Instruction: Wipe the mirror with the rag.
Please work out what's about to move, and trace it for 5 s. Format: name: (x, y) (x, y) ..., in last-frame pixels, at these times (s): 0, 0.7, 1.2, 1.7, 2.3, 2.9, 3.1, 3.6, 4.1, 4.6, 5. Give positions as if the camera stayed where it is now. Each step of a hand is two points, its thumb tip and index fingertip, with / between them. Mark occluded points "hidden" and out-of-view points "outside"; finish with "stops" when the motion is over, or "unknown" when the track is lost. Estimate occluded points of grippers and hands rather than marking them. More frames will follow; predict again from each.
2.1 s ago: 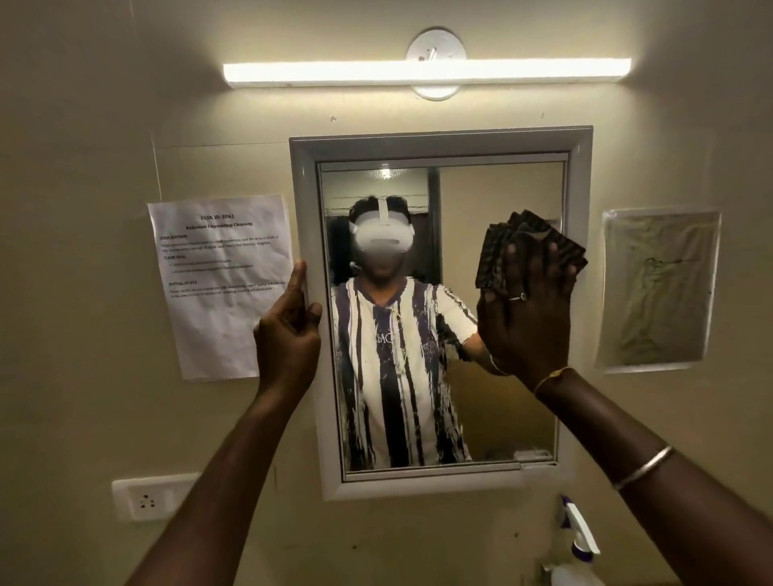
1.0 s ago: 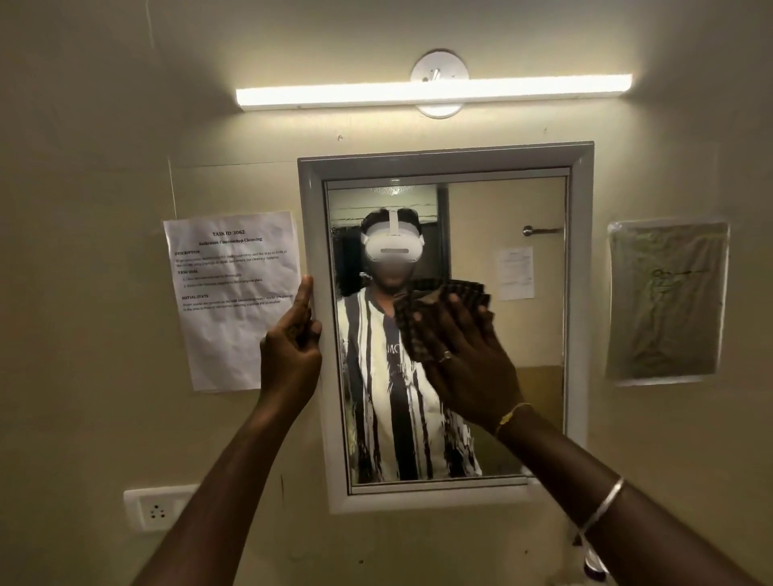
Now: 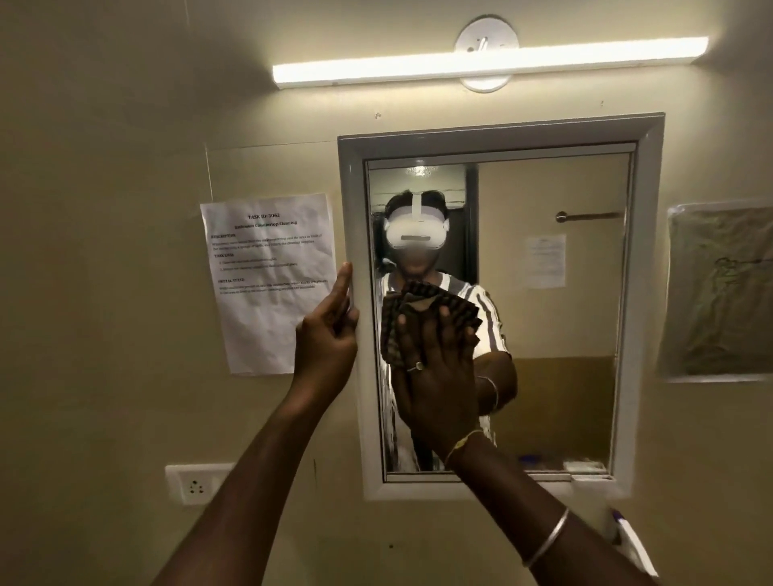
dark checkered rag: (426, 317) (503, 331) (577, 334) (436, 360) (481, 381) (539, 404) (452, 420) (435, 464) (526, 465) (391, 481) (357, 413)
left hand: (355, 312)/(344, 265) (352, 318)/(344, 273) (356, 333)/(349, 285) (362, 376)/(355, 329) (364, 390)/(350, 348) (364, 399)/(351, 356) (363, 399)/(349, 353) (365, 400)/(351, 362) (367, 400)/(351, 364) (349, 415)/(349, 381) (268, 432)/(272, 412)
right hand: (398, 355)/(407, 313) (478, 375)/(479, 331) (542, 378)/(559, 333) (415, 410)/(416, 363) (465, 428)/(463, 385) (500, 435)/(531, 393) (429, 468)/(433, 420) (448, 516)/(421, 475) (521, 512)/(511, 467) (411, 528)/(377, 497) (361, 458)/(340, 419)

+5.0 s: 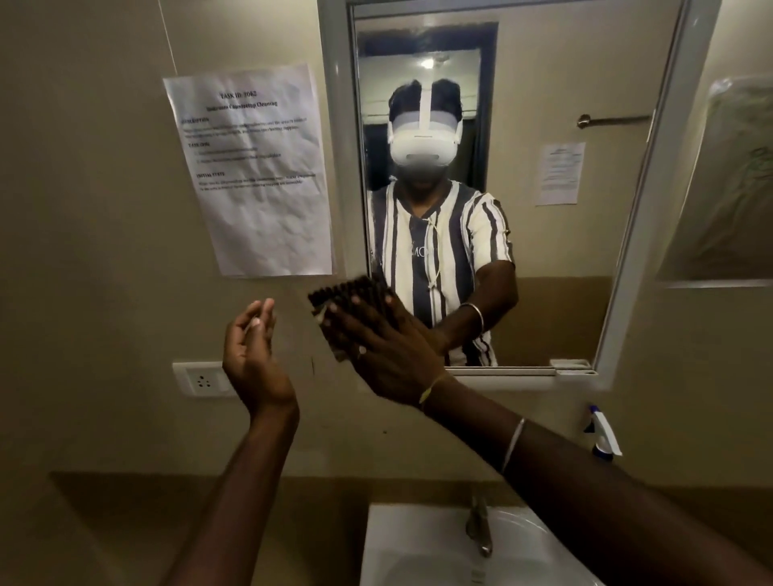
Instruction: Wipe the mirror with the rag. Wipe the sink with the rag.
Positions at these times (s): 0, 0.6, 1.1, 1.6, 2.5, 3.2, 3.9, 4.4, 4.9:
dark checkered rag: (349, 311) (331, 16) outside outside (615, 298) (561, 369) (390, 387) (388, 423) (414, 512)
left hand: (259, 325)/(262, 307) (346, 340)/(343, 317) (355, 342)/(343, 316) (357, 340)/(345, 315) (364, 350)/(346, 324) (361, 350)/(345, 324) (348, 399)/(355, 380) (385, 439)/(392, 430) (402, 524)/(412, 519)
right hand: (353, 352)/(332, 316) (321, 87)/(303, 32) (428, 54)/outside (616, 31)/outside (605, 334)/(617, 295) (529, 392)/(566, 373) (369, 423)/(380, 384) (376, 470)/(383, 425) (438, 570)/(404, 516)

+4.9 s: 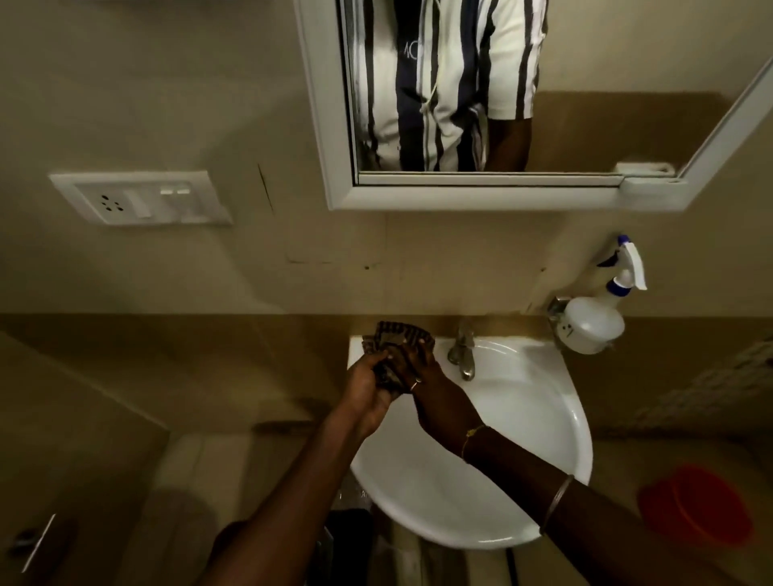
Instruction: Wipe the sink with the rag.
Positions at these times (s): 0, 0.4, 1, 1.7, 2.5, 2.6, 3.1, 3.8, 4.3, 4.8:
dark checkered rag: (400, 347) (437, 338) (410, 349) (367, 362) (477, 296) (459, 327) (464, 354) (458, 363) (451, 386) (419, 347)
left hand: (387, 358)/(397, 353) (421, 330)/(423, 331) (354, 361)/(360, 349) (342, 381)/(345, 370) (373, 374)/(376, 359) (377, 376)/(379, 360) (383, 380)/(386, 366) (384, 387)/(389, 373) (391, 392)/(398, 380) (402, 345)/(412, 341)
right hand: (423, 396)/(389, 352) (438, 367)/(425, 338) (390, 368)/(413, 332) (363, 386)/(354, 362) (483, 317)/(483, 296) (461, 344)/(452, 320) (465, 391)/(452, 359) (448, 385)/(447, 358) (448, 409)/(441, 379) (431, 357)/(426, 330)

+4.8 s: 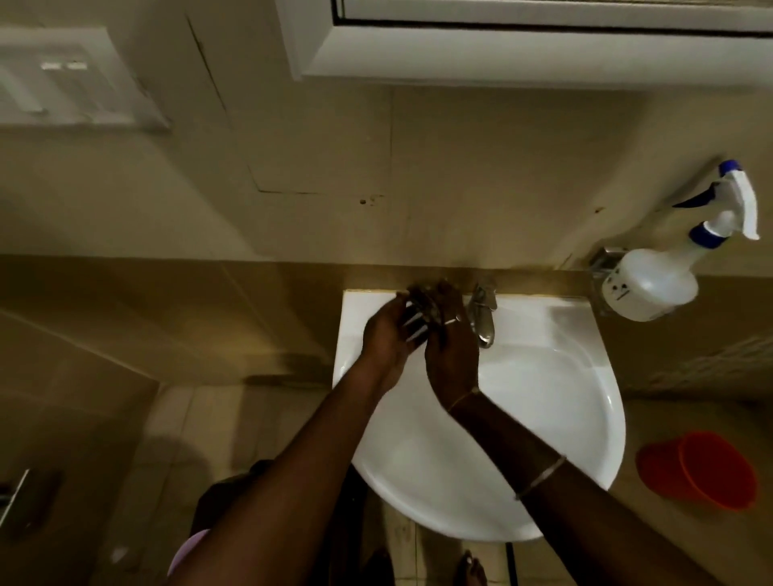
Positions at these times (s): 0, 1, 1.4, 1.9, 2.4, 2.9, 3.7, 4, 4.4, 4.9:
dark checkered rag: (426, 308) (354, 365) (354, 429) (358, 414) (394, 487) (488, 512) (579, 391) (569, 348) (514, 317) (534, 317)
left hand: (405, 304)/(419, 299) (325, 370)/(331, 356) (328, 399)/(335, 385) (331, 402)/(335, 386) (352, 430)/(351, 405) (405, 443)/(411, 418) (419, 446)/(423, 421) (419, 446)/(422, 422) (420, 445)/(423, 422) (421, 441)/(419, 416)
right hand: (442, 320)/(437, 286) (330, 410)/(332, 369) (330, 491)/(335, 433) (325, 466)/(353, 404) (402, 532)/(396, 481) (509, 554)/(487, 502) (594, 412)/(571, 381) (577, 381)/(569, 335) (508, 338)/(516, 304) (532, 340)/(535, 306)

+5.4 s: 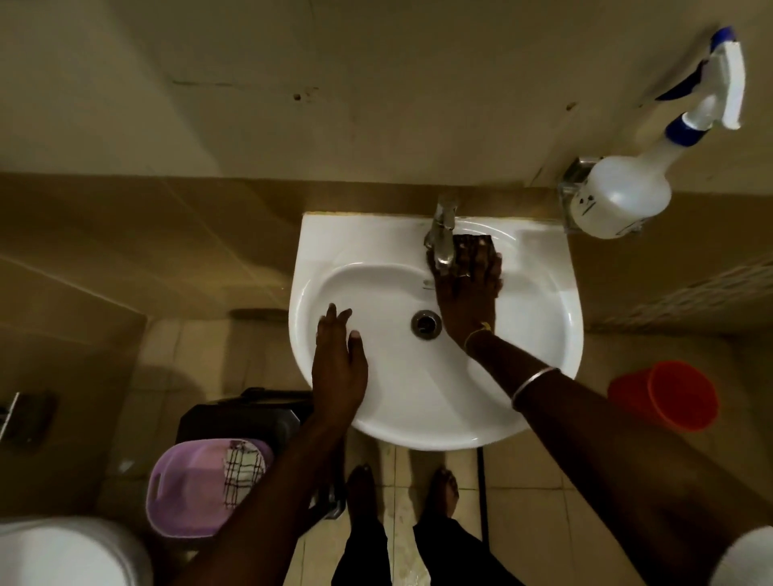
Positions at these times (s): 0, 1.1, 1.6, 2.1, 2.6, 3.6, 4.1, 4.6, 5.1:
dark checkered rag: (471, 256) (322, 282) (352, 281) (379, 280) (337, 339) (331, 352) (441, 396) (499, 328) (436, 308)
left hand: (354, 333)/(347, 310) (284, 302)/(290, 282) (279, 296)/(284, 283) (296, 294)/(298, 280) (291, 291)/(299, 280) (292, 296)/(297, 282) stops
right hand: (445, 271)/(470, 242) (298, 306)/(325, 275) unknown

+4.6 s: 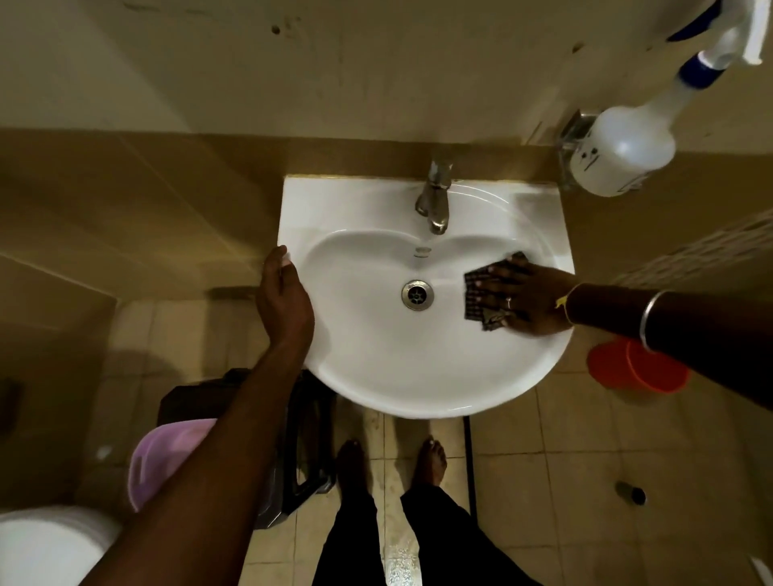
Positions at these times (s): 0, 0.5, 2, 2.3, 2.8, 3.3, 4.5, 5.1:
dark checkered rag: (493, 295) (427, 277) (386, 290) (371, 302) (373, 289) (375, 297) (444, 385) (550, 325)
left hand: (284, 264)/(286, 251) (283, 265)/(284, 251) (289, 270)/(287, 253) (286, 269)/(287, 252) (281, 269)/(283, 251) (280, 270)/(285, 252) (351, 313)/(347, 291) (424, 341)/(423, 317)
right hand: (505, 317)/(485, 296) (450, 281)/(423, 270) (355, 297)/(362, 278) (340, 335)/(338, 315) (396, 277)/(395, 275) (350, 327)/(372, 288) (470, 410)/(453, 391) (586, 337)/(552, 310)

